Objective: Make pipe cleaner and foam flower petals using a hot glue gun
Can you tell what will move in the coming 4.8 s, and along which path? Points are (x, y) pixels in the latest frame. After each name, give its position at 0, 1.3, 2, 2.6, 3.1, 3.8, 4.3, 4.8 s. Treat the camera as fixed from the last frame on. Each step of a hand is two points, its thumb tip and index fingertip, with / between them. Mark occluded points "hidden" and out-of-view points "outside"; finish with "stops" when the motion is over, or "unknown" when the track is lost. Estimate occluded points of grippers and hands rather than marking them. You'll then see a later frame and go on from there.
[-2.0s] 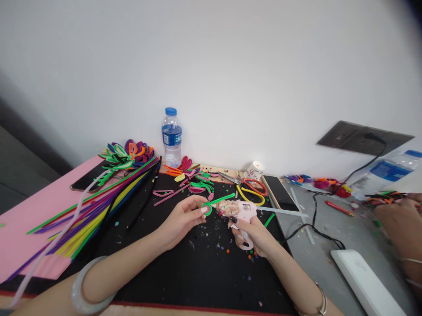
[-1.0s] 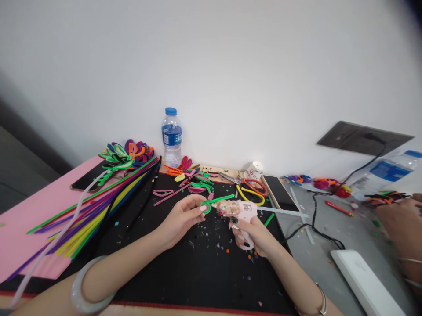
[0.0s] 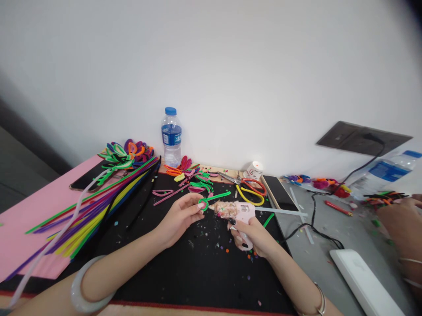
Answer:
pink hot glue gun: (241, 214) (241, 213) (240, 215) (241, 213) (245, 212) (288, 191) (299, 199) (309, 206)
green pipe cleaner petal with pink center: (205, 205) (205, 203) (204, 202) (205, 203) (207, 206) (205, 204) (207, 207) (212, 214)
left hand: (203, 206)/(202, 200) (202, 205)/(201, 199) (202, 205)/(201, 199) (202, 205)/(202, 199) (205, 208)/(204, 203) (203, 206)/(202, 200) (205, 208)/(205, 202) (211, 216)/(210, 210)
right hand: (230, 221)/(232, 226) (230, 220)/(231, 223) (229, 224)/(232, 225) (229, 220)/(229, 222) (233, 217)/(234, 220) (279, 195)/(278, 190) unknown

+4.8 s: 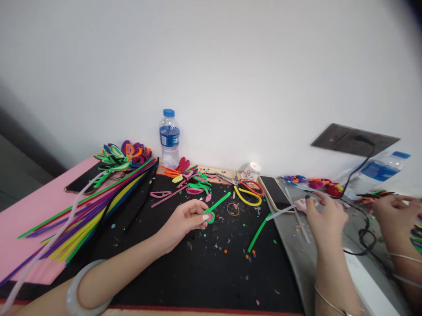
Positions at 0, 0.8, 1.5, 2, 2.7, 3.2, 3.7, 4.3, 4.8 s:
pink hot glue gun: (305, 205) (313, 213) stops
right hand: (310, 199)/(313, 194) (232, 218)/(227, 220) (229, 223)/(223, 226) (224, 227)/(222, 228) (218, 232)/(222, 233) (213, 235)/(217, 237) (212, 235)/(214, 238) (211, 235)/(213, 234) (211, 232)/(218, 231)

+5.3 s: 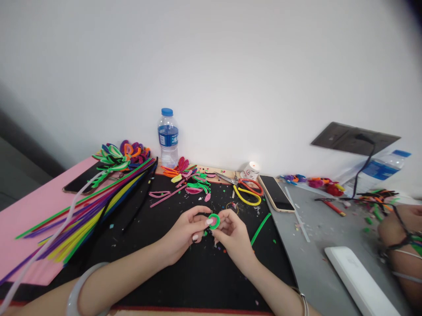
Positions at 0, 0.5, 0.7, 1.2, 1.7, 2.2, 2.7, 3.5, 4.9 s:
green pipe cleaner petal with pink center: (214, 221) (214, 222) (214, 222) (215, 223) (216, 224) (217, 226) (218, 226) (219, 235) (217, 239)
left hand: (212, 221)/(211, 215) (213, 221)/(211, 212) (212, 222)/(211, 213) (212, 222)/(212, 213) (213, 223)/(213, 214) (215, 225)/(217, 215) (214, 221)/(217, 215) (218, 237)/(219, 222) (218, 238)/(219, 223)
right hand: (211, 231)/(218, 223) (213, 230)/(217, 215) (213, 230)/(215, 217) (215, 230)/(214, 221) (216, 231)/(214, 224) (218, 233)/(216, 226) (219, 235)/(217, 227) (217, 247)/(215, 237) (216, 252)/(214, 240)

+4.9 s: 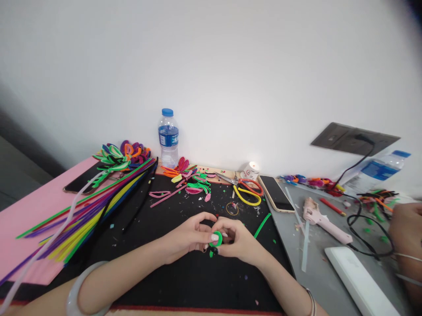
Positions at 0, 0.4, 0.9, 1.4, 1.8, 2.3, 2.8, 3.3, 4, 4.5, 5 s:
green pipe cleaner petal with pink center: (216, 239) (216, 239) (217, 239) (217, 239) (217, 239) (217, 239) (216, 239) (217, 239) (216, 239) (215, 238) (209, 219)
left hand: (218, 238)/(218, 222) (218, 238)/(218, 224) (218, 238)/(219, 223) (219, 239)/(218, 223) (218, 239)/(218, 224) (218, 240)/(217, 225) (218, 239)/(218, 226) (218, 238)/(218, 226) (217, 238)/(217, 226) (217, 238)/(217, 224) (210, 219)/(208, 210)
right hand: (216, 252)/(214, 239) (215, 252)/(213, 240) (216, 250)/(213, 240) (216, 251)/(214, 241) (216, 252)/(213, 241) (216, 252)/(213, 241) (216, 252)/(214, 241) (215, 252)/(214, 241) (214, 250)/(212, 239) (213, 250)/(212, 238) (217, 230)/(218, 221)

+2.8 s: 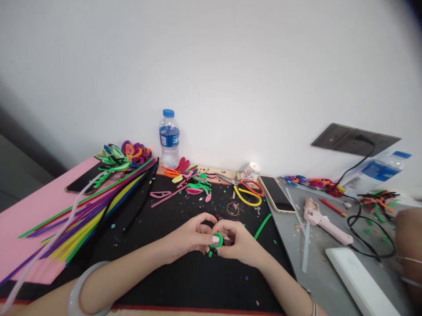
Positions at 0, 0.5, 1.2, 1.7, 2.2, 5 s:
pink hot glue gun: (321, 219) (321, 219) (321, 219) (321, 219) (321, 219) (300, 195)
green pipe cleaner petal with pink center: (217, 240) (217, 239) (216, 239) (216, 238) (210, 219) (207, 212)
left hand: (219, 239)/(218, 227) (219, 239)/(219, 226) (218, 239)/(218, 226) (218, 238)/(218, 224) (211, 219)/(209, 211) (209, 212)/(204, 207)
right hand: (217, 252)/(214, 241) (216, 252)/(214, 241) (215, 251)/(213, 239) (214, 250)/(213, 239) (217, 231)/(218, 221) (289, 204)/(288, 202)

